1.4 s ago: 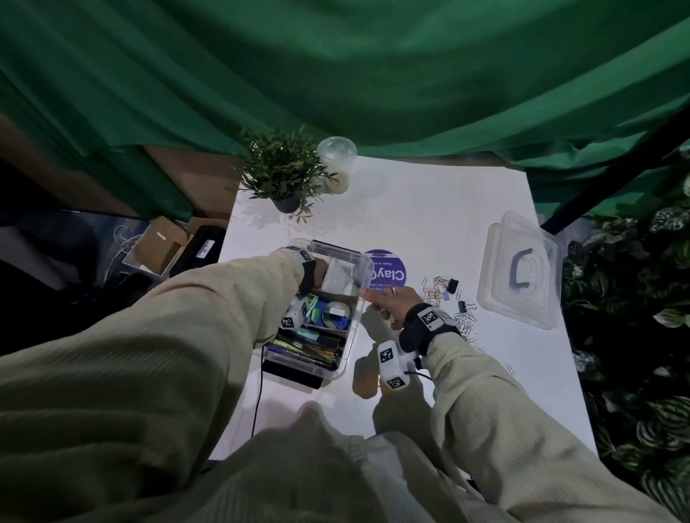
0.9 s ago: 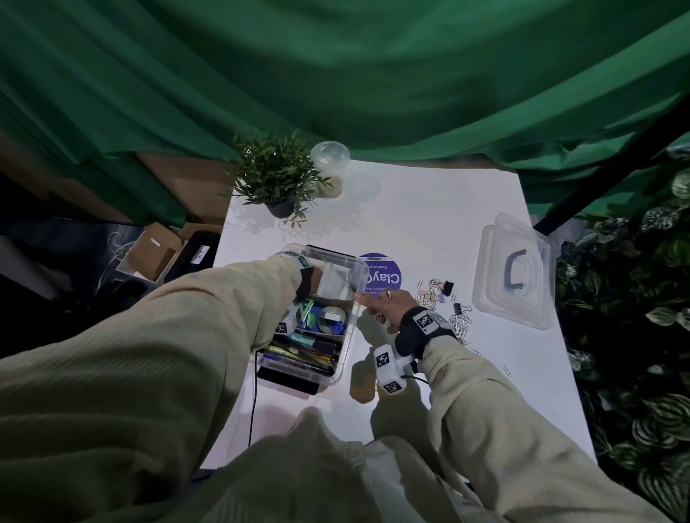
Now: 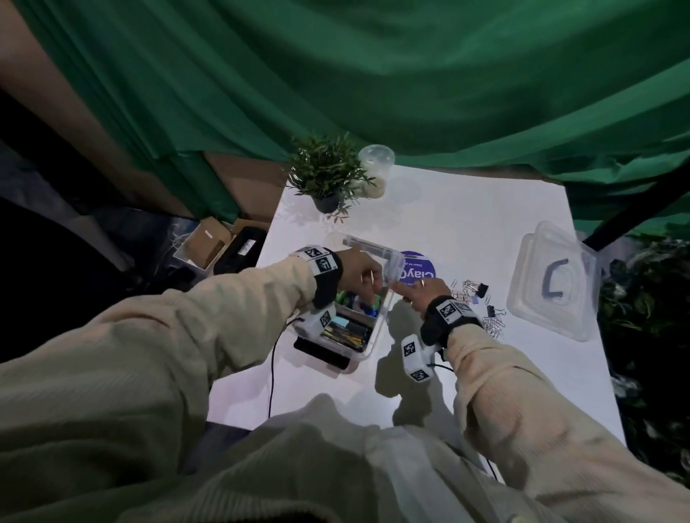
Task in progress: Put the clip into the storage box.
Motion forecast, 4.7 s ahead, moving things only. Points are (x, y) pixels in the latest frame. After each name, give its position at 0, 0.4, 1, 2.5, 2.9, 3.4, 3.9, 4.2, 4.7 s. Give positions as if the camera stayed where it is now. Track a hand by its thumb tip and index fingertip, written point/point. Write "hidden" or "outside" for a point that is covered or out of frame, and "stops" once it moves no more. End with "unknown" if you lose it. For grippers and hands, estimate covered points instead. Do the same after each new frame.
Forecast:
left hand: (371, 300)/(374, 288) (381, 273)/(356, 258) (376, 269)/(355, 255) (337, 252)/(339, 246) (332, 245)/(338, 245) (350, 284)/(353, 283) (358, 313)/(349, 300) (361, 312)/(349, 298) (346, 304)/(351, 302)
right hand: (390, 279)/(408, 296) (389, 282)/(405, 295) (399, 266)/(408, 284) (361, 238)/(346, 245) (369, 227)/(357, 242) (437, 267)/(429, 269) (392, 294)/(396, 293) stops

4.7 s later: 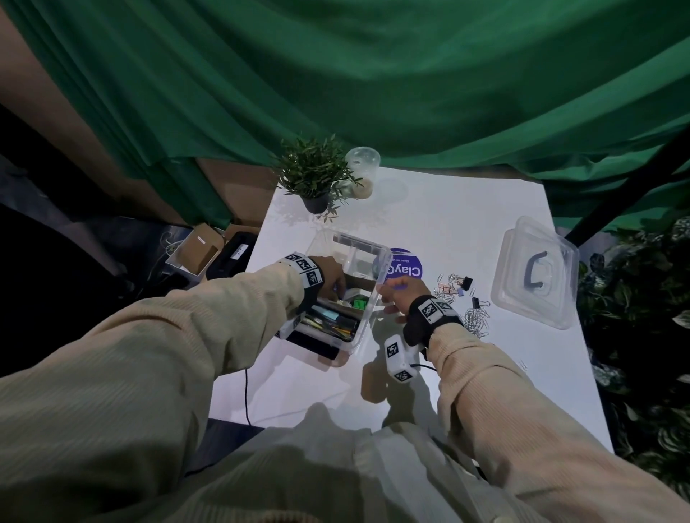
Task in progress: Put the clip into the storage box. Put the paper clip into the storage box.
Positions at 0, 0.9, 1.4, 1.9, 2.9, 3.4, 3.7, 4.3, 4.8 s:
left hand: (335, 296)/(340, 295) (332, 246)/(329, 246) (448, 263)/(447, 262) (418, 294)/(415, 285) (427, 267)/(437, 270) (436, 292)/(428, 289) (435, 281)/(430, 275) (448, 278)/(435, 274) (445, 292)/(435, 277)
right hand: (378, 285)/(386, 286) (378, 285)/(386, 291) (487, 332)/(480, 333) (472, 301)/(469, 289) (478, 276)/(471, 277) (485, 282)/(481, 288) (461, 289)/(463, 286) (461, 293)/(465, 296) (464, 297)/(457, 289)

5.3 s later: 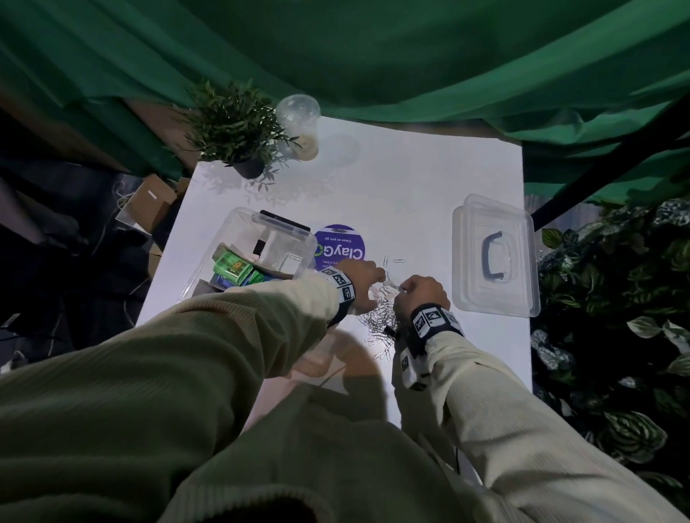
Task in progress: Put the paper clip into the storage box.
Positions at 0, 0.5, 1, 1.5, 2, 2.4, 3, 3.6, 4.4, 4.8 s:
large black binder clip: hidden hidden (355, 262) (253, 241) hidden hidden hidden hidden hidden hidden
left hand: (378, 300)/(383, 273) (379, 296)/(371, 291) (294, 217)/(284, 230) (254, 231)/(242, 232) (237, 195)/(241, 213) (359, 236)/(357, 240) (385, 277)/(392, 270) (368, 247)/(371, 248) (369, 273)/(357, 251) (361, 280)/(352, 267)
right hand: (406, 296)/(400, 289) (410, 287)/(415, 288) (349, 251)/(342, 252) (271, 233)/(266, 233) (259, 228)/(245, 229) (410, 266)/(405, 266) (430, 300)/(430, 287) (414, 302)/(416, 293) (393, 291)/(406, 302) (398, 302)/(397, 297)

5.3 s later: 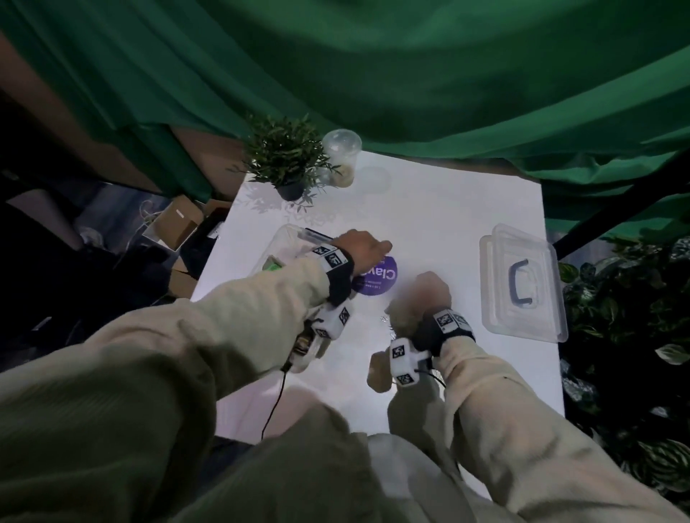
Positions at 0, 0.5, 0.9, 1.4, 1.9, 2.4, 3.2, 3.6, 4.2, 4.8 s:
black binder clip: (424, 350) (424, 350) (424, 350) (424, 350) hidden hidden (301, 230) hidden hidden hidden
left hand: (382, 242)/(366, 259) (294, 235)/(284, 242) (285, 218)/(285, 232) (399, 282)/(394, 286) (427, 348)/(431, 346) (439, 341)/(443, 334) (307, 235)/(315, 234) (309, 243)/(314, 231) (403, 304)/(413, 289) (416, 311)/(432, 281)
right hand: (413, 290)/(412, 288) (321, 229)/(312, 246) (306, 230)/(288, 242) (456, 326)/(448, 325) (464, 389)/(463, 383) (466, 391)/(470, 381) (428, 363)/(437, 352) (437, 365)/(440, 356) (460, 388)/(473, 371) (457, 359)/(466, 325)

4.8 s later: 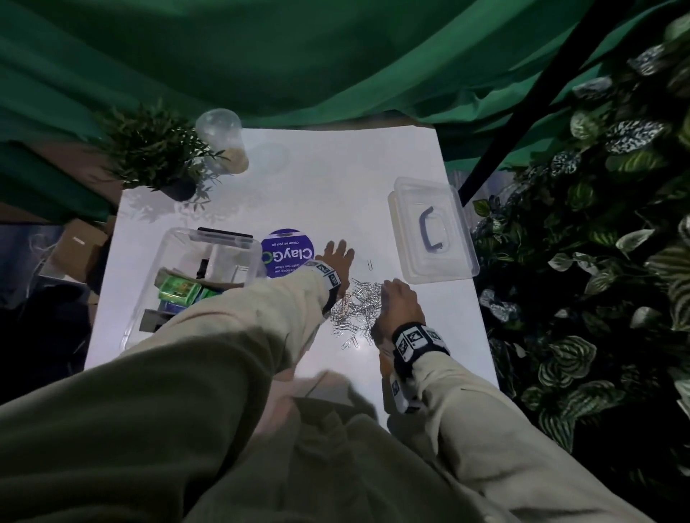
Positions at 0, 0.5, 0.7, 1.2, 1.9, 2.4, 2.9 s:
bunch of silver paper clips: hidden (360, 303) (360, 304) (361, 301) (279, 253) hidden hidden
left hand: (339, 284)/(349, 249) (343, 321)/(341, 293) (339, 312)/(340, 300) (335, 300)/(337, 297) (227, 252)/(227, 248) (214, 265)/(222, 259) (209, 258)/(225, 258)
right hand: (384, 320)/(387, 285) (367, 320)/(371, 299) (373, 316)/(369, 310) (372, 306)/(366, 306) (268, 267)/(269, 266) (227, 241)/(235, 236) (261, 256)/(249, 249)

